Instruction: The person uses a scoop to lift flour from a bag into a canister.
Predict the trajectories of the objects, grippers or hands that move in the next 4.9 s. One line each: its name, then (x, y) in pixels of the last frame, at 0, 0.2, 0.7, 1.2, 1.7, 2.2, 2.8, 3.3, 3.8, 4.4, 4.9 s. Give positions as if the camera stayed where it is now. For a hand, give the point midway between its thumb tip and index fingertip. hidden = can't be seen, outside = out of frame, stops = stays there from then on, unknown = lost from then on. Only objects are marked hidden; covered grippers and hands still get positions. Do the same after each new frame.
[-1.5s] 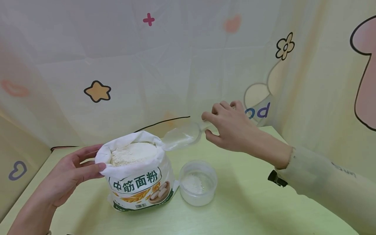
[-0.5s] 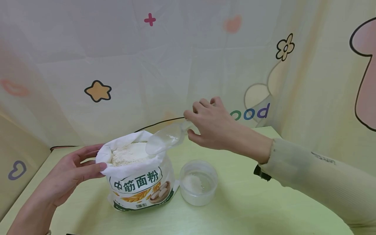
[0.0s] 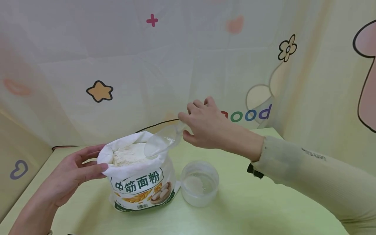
clear plastic scoop: (164, 140) (163, 141) (160, 142) (158, 143) (155, 144) (151, 145) (147, 146) (145, 147) (143, 147) (141, 148) (140, 148)
right hand: (187, 126) (185, 126) (182, 126) (179, 128) (175, 130) (170, 132) (165, 134) (161, 135) (159, 135) (156, 137) (156, 139)

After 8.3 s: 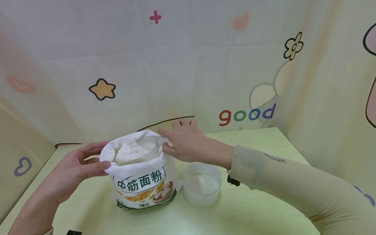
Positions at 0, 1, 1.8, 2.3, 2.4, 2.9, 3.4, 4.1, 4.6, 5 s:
clear plastic scoop: (145, 148) (151, 142) (158, 139) (166, 136) (168, 136) (174, 134) (185, 134) (193, 136) (200, 138) (205, 141)
right hand: (166, 138) (175, 134) (182, 132) (191, 130) (192, 130) (198, 129) (208, 132) (215, 134) (220, 136) (225, 139)

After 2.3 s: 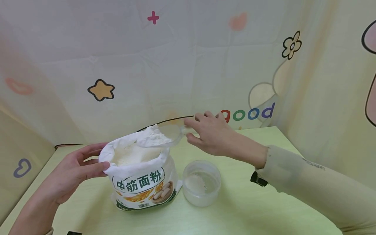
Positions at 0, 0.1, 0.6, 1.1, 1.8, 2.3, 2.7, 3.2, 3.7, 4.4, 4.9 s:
clear plastic scoop: (164, 136) (166, 136) (172, 134) (183, 134) (192, 136) (199, 138) (204, 141) (209, 145) (212, 151) (215, 157) (215, 158)
right hand: (189, 130) (191, 130) (197, 129) (206, 131) (213, 134) (219, 135) (224, 139) (228, 142) (230, 146) (232, 150) (232, 150)

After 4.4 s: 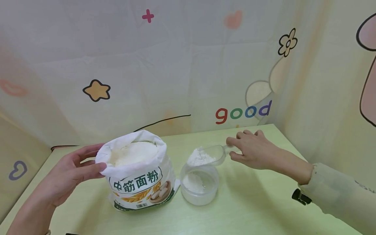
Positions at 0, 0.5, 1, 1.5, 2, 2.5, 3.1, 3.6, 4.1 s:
clear plastic scoop: (212, 156) (213, 157) (212, 159) (212, 160) (211, 162) (211, 163) stops

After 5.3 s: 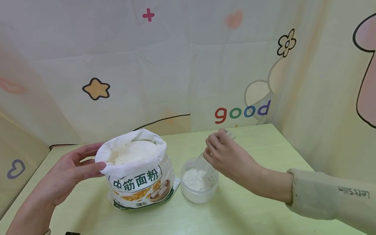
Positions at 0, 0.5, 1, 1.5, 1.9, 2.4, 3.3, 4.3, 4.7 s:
clear plastic scoop: (204, 164) (200, 160) (203, 154) (205, 142) (201, 137) (191, 134) (174, 137) (170, 139) (168, 140)
right hand: (219, 147) (219, 142) (222, 141) (225, 133) (221, 129) (212, 126) (197, 129) (189, 130) (188, 132)

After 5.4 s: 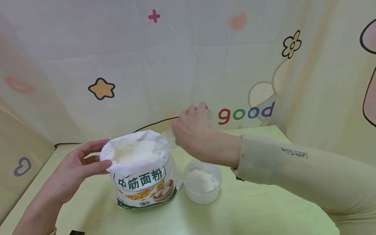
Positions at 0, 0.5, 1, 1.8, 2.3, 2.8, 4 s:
clear plastic scoop: (166, 142) (163, 143) (159, 143) (152, 142) (150, 142) (148, 143) (146, 144)
right hand: (186, 134) (184, 131) (180, 131) (175, 130) (174, 130) (170, 132) (167, 133)

